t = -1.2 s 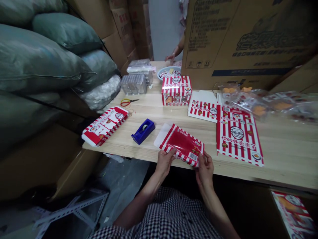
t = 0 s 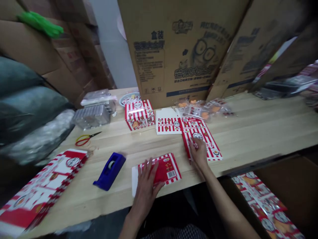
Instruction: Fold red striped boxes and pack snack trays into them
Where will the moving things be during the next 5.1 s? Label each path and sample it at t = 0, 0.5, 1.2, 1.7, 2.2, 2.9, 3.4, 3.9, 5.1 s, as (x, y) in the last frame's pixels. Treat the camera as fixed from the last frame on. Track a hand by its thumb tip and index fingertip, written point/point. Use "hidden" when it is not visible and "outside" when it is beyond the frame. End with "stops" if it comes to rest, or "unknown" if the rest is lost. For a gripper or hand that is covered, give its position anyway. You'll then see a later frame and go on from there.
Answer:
red striped snack box: (158, 173) (160, 169) (160, 172) (152, 179) (156, 176) (161, 181) (163, 181) (161, 180) (161, 171)
clear plastic snack tray: (199, 112) (202, 111) (200, 120) (139, 230) (90, 210) (113, 205) (122, 199) (131, 199) (158, 160)
left hand: (160, 181)/(157, 163) (142, 180)/(140, 165) (157, 174)/(156, 161) (122, 237)/(128, 213) (77, 225)/(75, 218) (102, 201)/(101, 190) (112, 199)/(107, 192) (131, 194)/(126, 185) (154, 173)/(152, 160)
right hand: (192, 142)/(191, 138) (193, 116)/(195, 114) (209, 122)/(211, 123) (139, 207)/(135, 203) (161, 195)/(146, 164) (168, 197)/(147, 172) (164, 197)/(148, 170) (165, 197)/(147, 171) (155, 184)/(181, 157)

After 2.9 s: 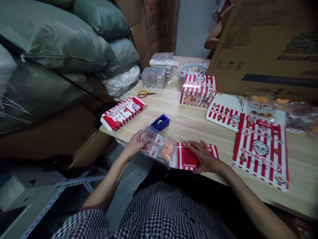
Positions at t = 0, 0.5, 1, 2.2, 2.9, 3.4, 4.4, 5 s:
red striped snack box: (195, 157) (197, 158) (196, 157) (215, 150) (218, 159) (216, 164) (218, 161) (220, 164)
clear plastic snack tray: (159, 147) (164, 149) (168, 153) (228, 141) (236, 152) (234, 162) (237, 159) (240, 164)
left hand: (153, 140)/(151, 133) (156, 143)/(153, 137) (169, 149)/(164, 141) (210, 147)/(209, 136) (206, 143)/(211, 145) (199, 147)/(208, 140) (205, 146)/(209, 144) (206, 149)/(212, 145)
right hand: (194, 172)/(185, 142) (191, 169)/(186, 142) (191, 170)/(186, 142) (196, 156)/(244, 152) (238, 153)/(234, 148) (236, 160)/(234, 154) (243, 162)/(233, 155) (240, 166)/(232, 155)

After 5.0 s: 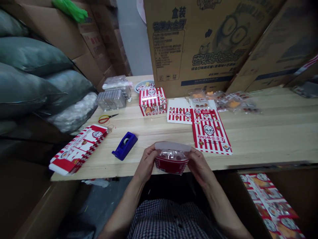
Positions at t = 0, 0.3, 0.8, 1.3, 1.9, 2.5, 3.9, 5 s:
red striped snack box: (172, 159) (171, 160) (166, 194) (166, 199) (166, 194) stops
left hand: (161, 152)/(166, 146) (161, 149)/(167, 140) (156, 167)/(157, 154) (159, 175)/(161, 178) (154, 171)/(156, 172) (155, 172)/(153, 167) (161, 170)/(166, 168) (160, 170)/(167, 166)
right hand: (185, 154)/(180, 148) (183, 148)/(181, 144) (173, 164)/(170, 160) (171, 171)/(171, 176) (173, 169)/(171, 162) (175, 169)/(179, 173) (174, 169)/(172, 169) (173, 169)/(168, 167)

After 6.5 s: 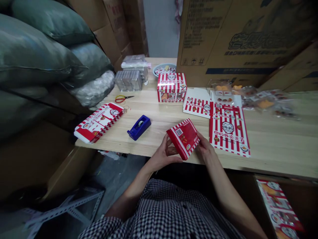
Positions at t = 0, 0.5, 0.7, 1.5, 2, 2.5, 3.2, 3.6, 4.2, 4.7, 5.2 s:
red striped snack box: (183, 139) (181, 139) (181, 137) (184, 137) (187, 138) (180, 138) (171, 146) (171, 145) (176, 140) (195, 138) (182, 180)
left hand: (182, 162)/(173, 130) (179, 158)/(169, 134) (177, 153)/(171, 135) (172, 154)/(169, 139) (160, 145)/(158, 137) (136, 131)/(134, 134) (129, 138)/(128, 142) (147, 143)/(150, 141) (174, 138)/(164, 126) (176, 147)/(169, 135) (180, 170)/(188, 157)
right hand: (193, 131)/(194, 130) (197, 134)/(198, 133) (194, 135)/(194, 134) (201, 135)/(203, 134) (204, 133)/(206, 133) (190, 136)/(190, 130) (181, 150)/(177, 145) (182, 149)/(175, 142) (184, 147)/(177, 137) (218, 141)/(221, 134) (204, 156)/(198, 144)

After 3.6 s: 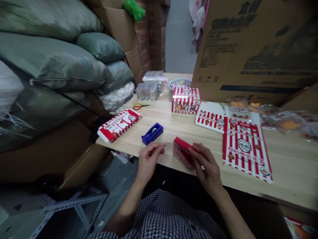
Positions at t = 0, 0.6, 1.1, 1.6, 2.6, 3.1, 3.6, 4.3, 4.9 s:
red striped snack box: (184, 153) (189, 148) (208, 151) (194, 189) (185, 189) (186, 189) (184, 190) (192, 156) (191, 151)
left hand: (162, 148)/(165, 147) (188, 147)/(178, 135) (189, 156)/(182, 144) (193, 178)/(201, 167) (179, 167)/(181, 164) (180, 165)/(182, 164) (150, 135)/(146, 139) (142, 141)/(141, 144) (184, 142)/(175, 129)
right hand: (195, 159)/(189, 150) (197, 157)/(192, 146) (233, 157)/(236, 150) (218, 169)/(211, 156) (190, 171)/(186, 167) (188, 169)/(186, 169) (189, 169)/(187, 172) (205, 154)/(202, 147) (191, 152)/(185, 145)

